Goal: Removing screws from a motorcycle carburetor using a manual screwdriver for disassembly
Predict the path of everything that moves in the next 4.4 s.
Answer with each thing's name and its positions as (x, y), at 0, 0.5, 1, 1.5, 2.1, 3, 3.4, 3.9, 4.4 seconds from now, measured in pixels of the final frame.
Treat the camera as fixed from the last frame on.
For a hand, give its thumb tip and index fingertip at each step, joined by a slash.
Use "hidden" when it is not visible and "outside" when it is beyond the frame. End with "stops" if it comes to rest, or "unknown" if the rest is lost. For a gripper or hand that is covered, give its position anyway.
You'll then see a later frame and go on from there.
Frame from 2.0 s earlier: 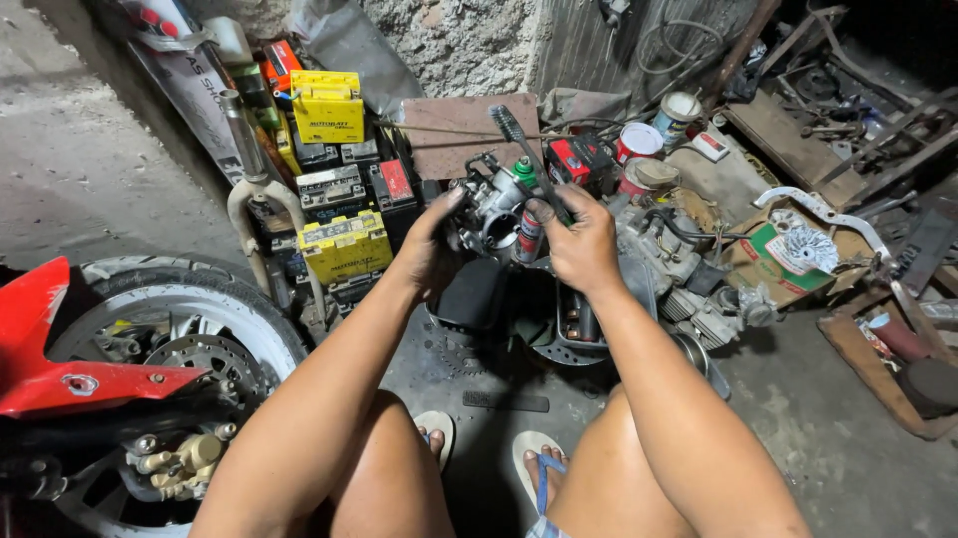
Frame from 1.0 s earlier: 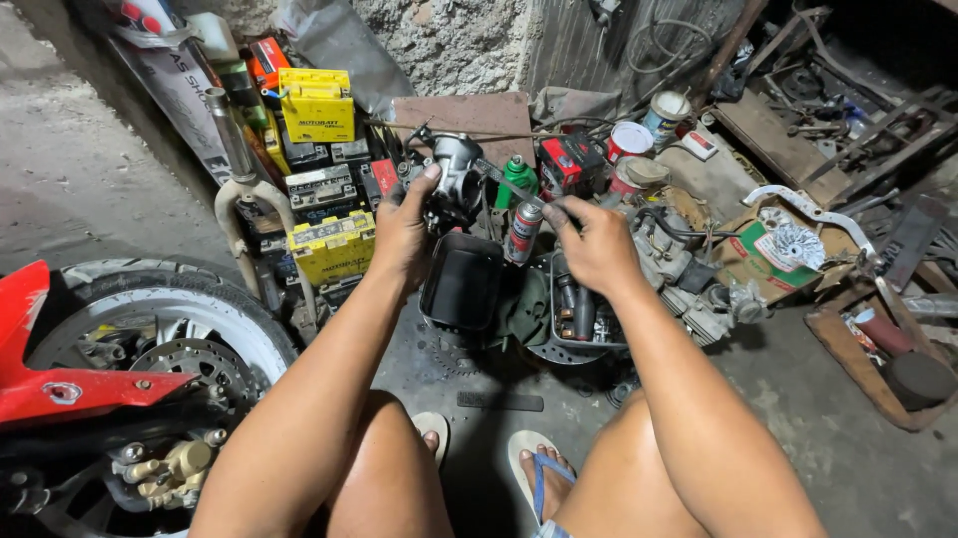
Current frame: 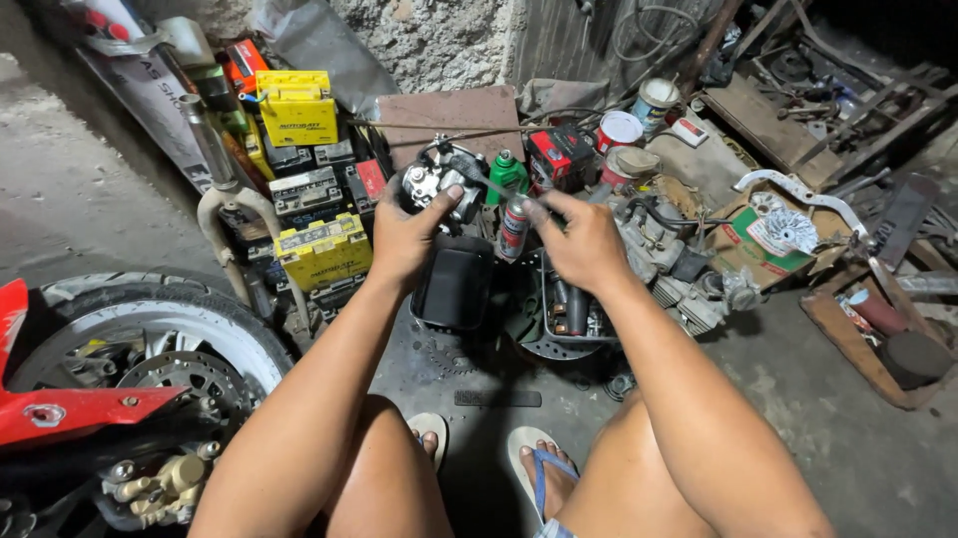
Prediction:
silver metal carburetor: (445, 182) (448, 180) (449, 183) (440, 187) (448, 185) (467, 192) (447, 193) (439, 221) (440, 228)
dark toothbrush with green grip: (506, 193) (516, 192) (506, 199) (505, 187) (514, 188) (523, 208) (508, 202) (517, 229) (513, 223)
left hand: (466, 185)/(432, 170) (463, 182)/(431, 171) (464, 186)/(429, 179) (454, 193)/(417, 180) (467, 191)/(427, 174) (475, 203)/(437, 198) (478, 189)/(428, 185) (477, 233)/(414, 217) (471, 239)/(416, 226)
right hand: (529, 211)/(527, 221) (532, 215)/(530, 218) (540, 217)/(540, 218) (535, 208)/(535, 208) (542, 212)/(543, 216) (549, 225)/(554, 236) (529, 222)/(538, 235) (546, 253)/(555, 255) (541, 247)/(543, 250)

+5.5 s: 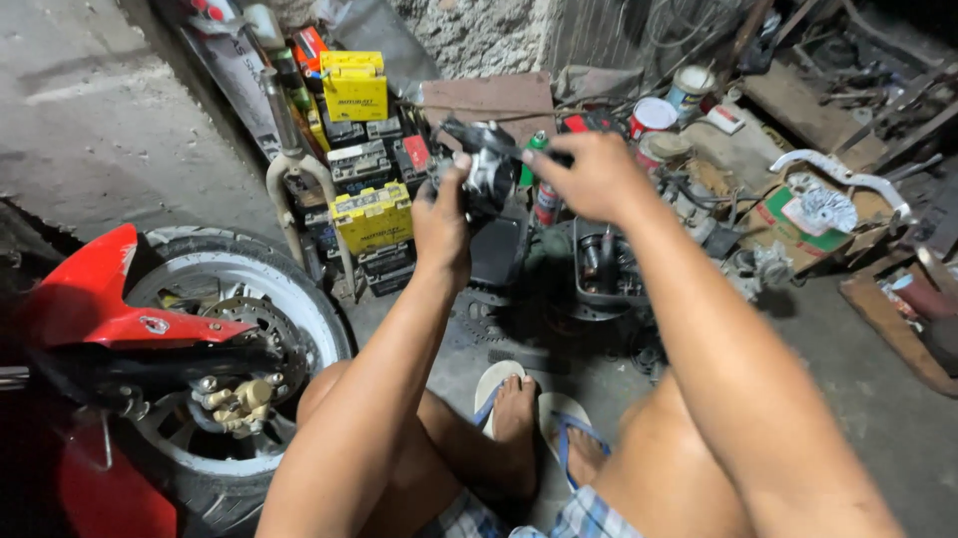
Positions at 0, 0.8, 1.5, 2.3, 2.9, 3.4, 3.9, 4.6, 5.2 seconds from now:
silver metal carburetor: (479, 170) (459, 166) (480, 175) (465, 160) (460, 150) (467, 147) (462, 144) (478, 157) (479, 167)
dark toothbrush with green grip: (512, 151) (529, 158) (551, 157) (544, 152) (547, 147) (537, 151) (541, 150) (557, 166) (564, 164)
left hand: (468, 150)/(444, 174) (416, 145)/(449, 151) (435, 144)/(478, 155) (413, 139)/(463, 142) (407, 129)/(464, 130) (415, 118)/(471, 124) (409, 124)/(460, 123) (431, 136)/(484, 128) (439, 155)/(489, 152)
right hand: (535, 158)/(542, 164) (559, 170)/(560, 170) (583, 174)/(586, 174) (561, 163)/(567, 163) (566, 160)/(568, 159) (564, 159)/(562, 163) (566, 163)/(569, 162) (571, 172)/(571, 175) (574, 173)/(575, 174)

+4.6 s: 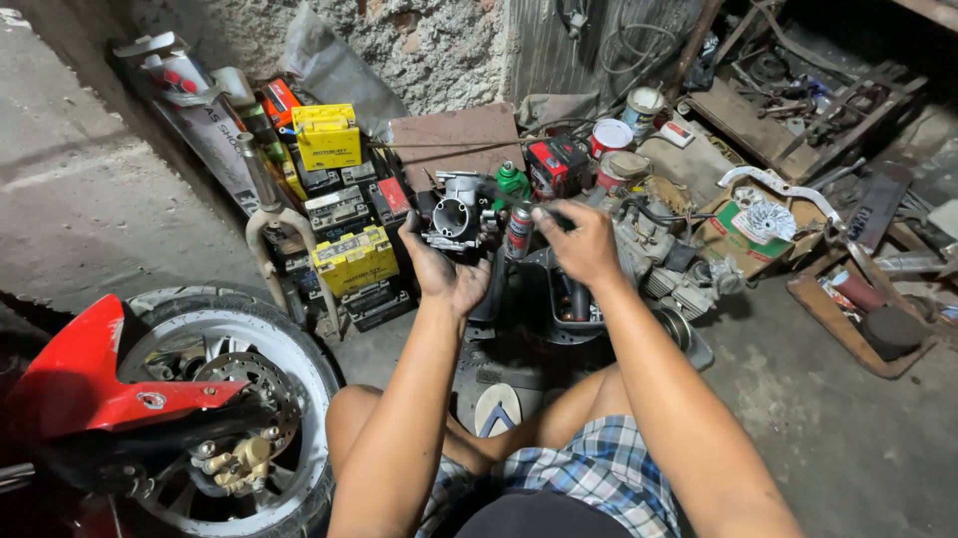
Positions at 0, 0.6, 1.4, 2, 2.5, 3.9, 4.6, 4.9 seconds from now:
dark toothbrush with green grip: (528, 211) (534, 208) (530, 209) (523, 221) (532, 228) (539, 231) (509, 220) (500, 221)
left hand: (412, 199)/(460, 186) (420, 213)/(466, 205) (465, 220)/(447, 213) (488, 229)/(437, 211) (477, 226)/(432, 217) (485, 243)/(418, 199) (486, 261)/(439, 205) (484, 267)/(442, 212)
right hand: (541, 216)/(541, 217) (544, 216)/(545, 216) (544, 219)/(547, 218) (543, 230)/(548, 237) (535, 228)/(542, 238) (553, 239)/(551, 237) (531, 235)/(535, 234) (522, 235)/(525, 230)

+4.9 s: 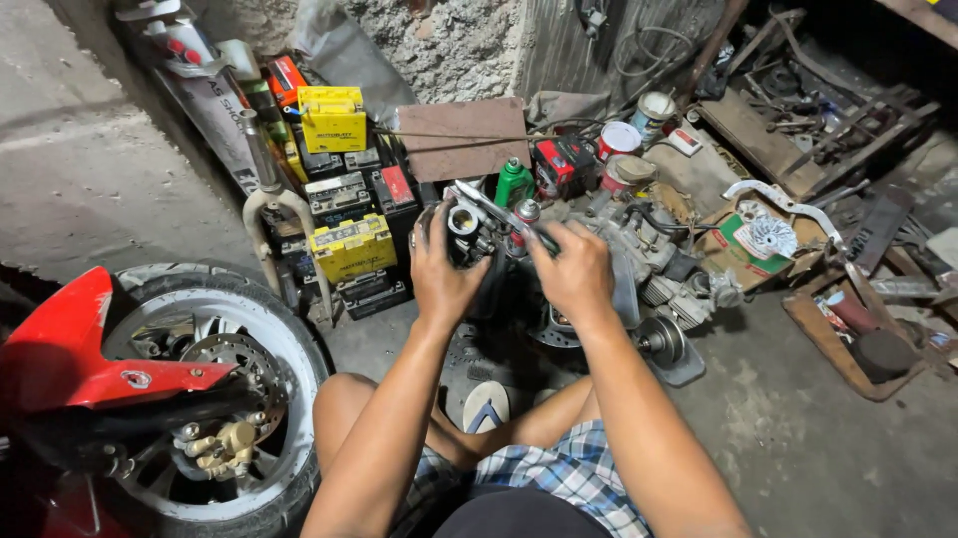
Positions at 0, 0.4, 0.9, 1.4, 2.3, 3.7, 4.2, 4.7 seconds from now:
silver metal carburetor: (470, 223) (466, 222) (462, 217) (447, 217) (459, 223) (469, 228) (470, 227) (457, 224)
dark toothbrush with green grip: (509, 218) (511, 217) (511, 211) (509, 286) (514, 240) (512, 237) (518, 239) (507, 236)
left hand: (488, 264)/(450, 205) (484, 257)/(445, 203) (483, 253)/(439, 196) (466, 219)/(424, 211) (459, 212)/(432, 213) (461, 215)/(436, 221) (465, 219)/(440, 223) (454, 221)/(427, 224)
right hand: (530, 235)/(534, 229) (533, 240)/(537, 237) (533, 233)/(538, 227) (522, 301)/(529, 292) (523, 244)/(526, 244) (528, 252)/(533, 247) stops

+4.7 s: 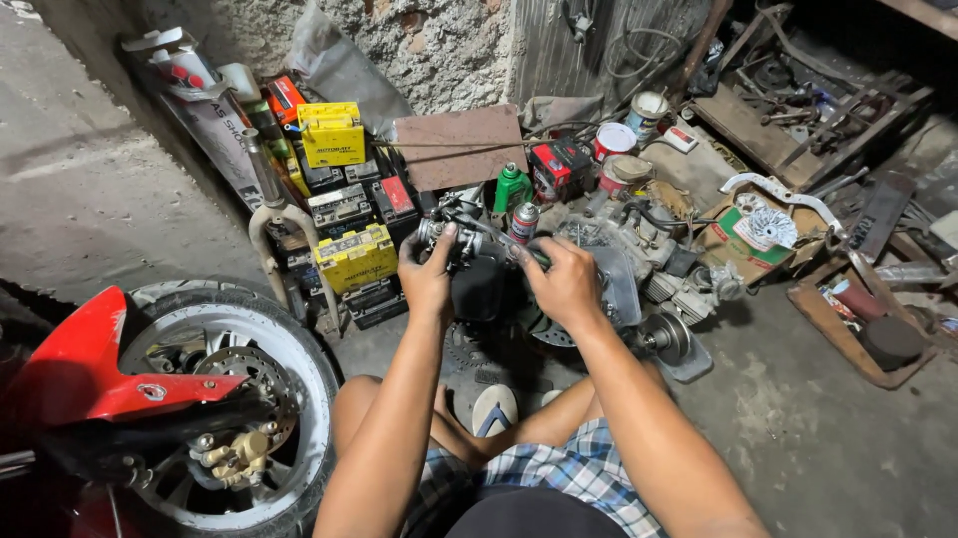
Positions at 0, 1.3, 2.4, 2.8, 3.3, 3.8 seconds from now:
dark toothbrush with green grip: (503, 239) (505, 244) (511, 244) (510, 252) (507, 258) (503, 257)
left hand: (451, 228)/(425, 232) (467, 234)/(439, 236) (491, 250)/(424, 215) (480, 245)/(417, 222) (478, 242)/(414, 224) (468, 244)/(407, 229)

